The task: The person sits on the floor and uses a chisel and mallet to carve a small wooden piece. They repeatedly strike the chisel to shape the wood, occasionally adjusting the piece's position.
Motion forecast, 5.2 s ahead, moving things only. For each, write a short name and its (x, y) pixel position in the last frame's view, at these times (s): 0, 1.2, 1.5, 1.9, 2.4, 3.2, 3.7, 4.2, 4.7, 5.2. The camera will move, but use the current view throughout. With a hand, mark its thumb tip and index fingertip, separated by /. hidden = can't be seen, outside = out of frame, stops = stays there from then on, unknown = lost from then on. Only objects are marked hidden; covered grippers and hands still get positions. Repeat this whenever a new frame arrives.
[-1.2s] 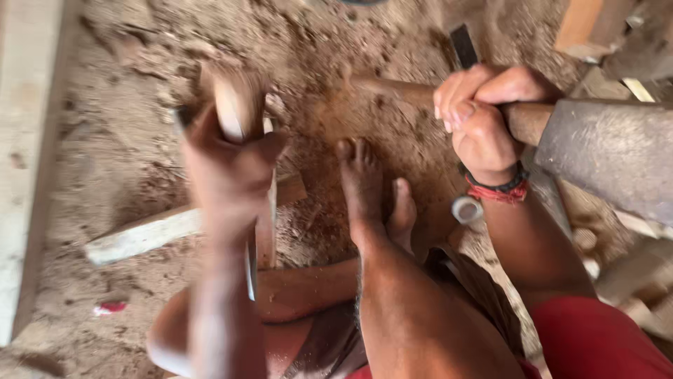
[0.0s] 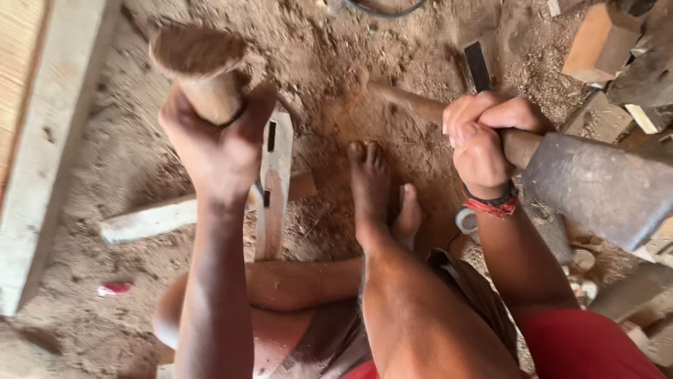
long narrow chisel with thick wooden handle: (226, 121) (245, 199) (251, 211) (256, 205) (274, 249) (346, 150) (269, 183) (331, 131) (306, 194) (259, 268)
metal-headed mallet with wooden handle: (531, 153) (447, 150) (322, 145) (341, 139) (475, 78) (531, 47) (570, 25) (610, 6) (577, 26) (531, 119)
left hand: (257, 94)/(247, 94) (274, 199)/(267, 181) (281, 199)/(284, 179) (284, 181)/(285, 163) (304, 253)/(284, 244) (459, 78)/(419, 55) (319, 140)/(292, 147) (390, 65)/(384, 56) (373, 165)/(330, 153) (281, 218)/(256, 224)
right hand: (468, 123)/(479, 129) (372, 196)/(369, 179) (325, 189)/(325, 177) (334, 170)/(325, 148) (420, 73)/(423, 84) (540, 5)/outside (506, 17)/(517, 17) (528, 9)/(543, 3) (516, 14)/(533, 8) (513, 81)/(498, 81)

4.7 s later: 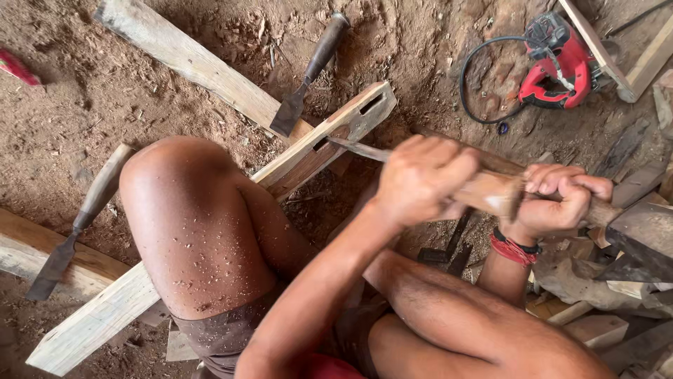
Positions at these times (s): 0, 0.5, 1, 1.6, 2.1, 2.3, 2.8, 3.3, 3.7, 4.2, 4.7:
long narrow chisel with thick wooden handle: (431, 174) (330, 208) (342, 203) (420, 117) (520, 127) (442, 154) (406, 113) (207, 180) (32, 239) (23, 195) (23, 195)
metal-headed mallet with wooden handle: (594, 211) (630, 237) (590, 163) (602, 175) (654, 194) (621, 192) (596, 186) (570, 168) (544, 173) (543, 178) (556, 176)
wide chisel with pale wooden handle: (82, 221) (82, 221) (82, 221) (82, 221) (82, 221) (82, 221) (82, 221) hidden hidden hidden (155, 38)
left hand: (473, 194)/(465, 162) (378, 173)/(352, 160) (401, 172)/(385, 151) (467, 122)/(457, 93) (593, 143)/(582, 100) (486, 171)/(487, 136) (442, 121)/(440, 95) unknown
right hand: (571, 180)/(580, 184) (643, 211)/(636, 205) (503, 140)/(512, 144) (556, 152)/(558, 157) (580, 156)/(580, 159) (588, 161)/(586, 166) (569, 149)/(575, 156) (574, 130)/(571, 140) (547, 135)/(546, 145) (523, 138)/(522, 146) (528, 137)/(534, 142)

